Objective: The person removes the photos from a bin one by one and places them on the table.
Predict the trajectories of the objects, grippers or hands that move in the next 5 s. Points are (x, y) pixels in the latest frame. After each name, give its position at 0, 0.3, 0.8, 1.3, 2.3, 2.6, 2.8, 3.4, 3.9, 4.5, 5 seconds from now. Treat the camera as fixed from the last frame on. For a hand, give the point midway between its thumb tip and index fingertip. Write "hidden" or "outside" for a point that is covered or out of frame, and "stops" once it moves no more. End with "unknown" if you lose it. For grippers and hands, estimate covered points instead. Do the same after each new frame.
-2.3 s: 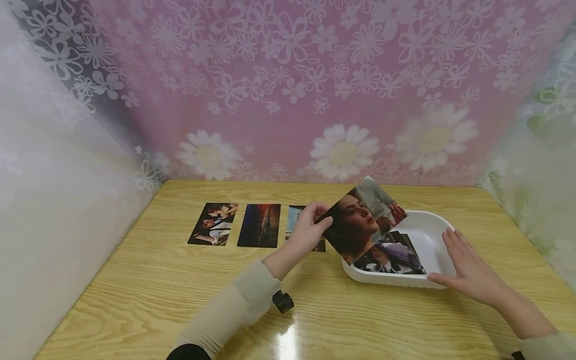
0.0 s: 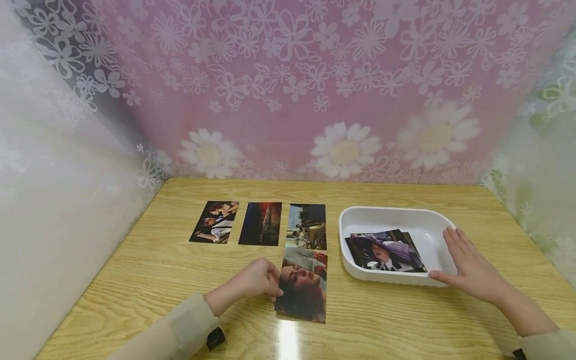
photo of a woman's face in close-up: (302, 283) (302, 287) (304, 289) (304, 289) (310, 311) stops
left hand: (289, 286) (288, 288) (286, 293) (287, 291) (342, 238) (365, 228) (380, 217) (395, 215) (393, 228) (389, 253) (385, 257)

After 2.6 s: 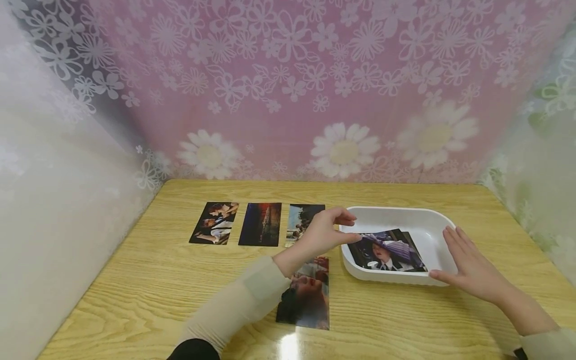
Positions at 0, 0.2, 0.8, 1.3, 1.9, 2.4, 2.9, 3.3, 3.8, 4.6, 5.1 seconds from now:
photo of a woman in a purple hat: (384, 252) (384, 252) (384, 252) (384, 252) (384, 252) (388, 253) (388, 252) (388, 252) (389, 249) (390, 250) (394, 243)
left hand: (365, 228) (381, 217) (395, 214) (393, 227) (389, 253) (385, 256) (384, 257) (383, 256) (386, 243) (390, 234) (390, 227)

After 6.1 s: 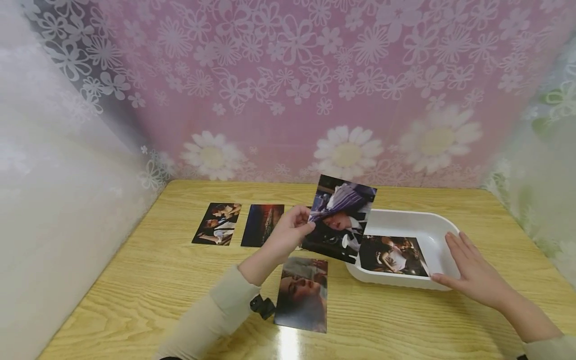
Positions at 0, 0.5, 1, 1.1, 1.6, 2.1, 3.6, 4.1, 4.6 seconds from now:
photo of a woman in a purple hat: (338, 218) (279, 251) (254, 274) (253, 279) (251, 286) stops
left hand: (320, 220) (264, 250) (241, 275) (240, 279) (236, 291) (234, 293) (254, 272) (322, 244) (360, 221)

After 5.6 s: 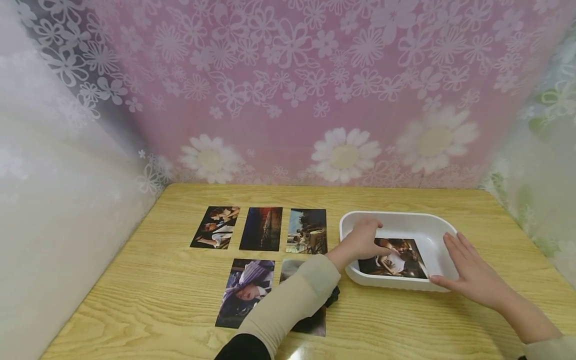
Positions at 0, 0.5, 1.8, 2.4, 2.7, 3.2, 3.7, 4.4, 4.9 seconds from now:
photo of a dancing couple: (391, 258) (391, 258) (391, 258) (396, 256) (397, 255) (398, 232) (326, 227) (202, 271) (191, 283)
left hand: (393, 237) (389, 257) (386, 259) (393, 241) (394, 238) (380, 216) (309, 223) (190, 270) (179, 289)

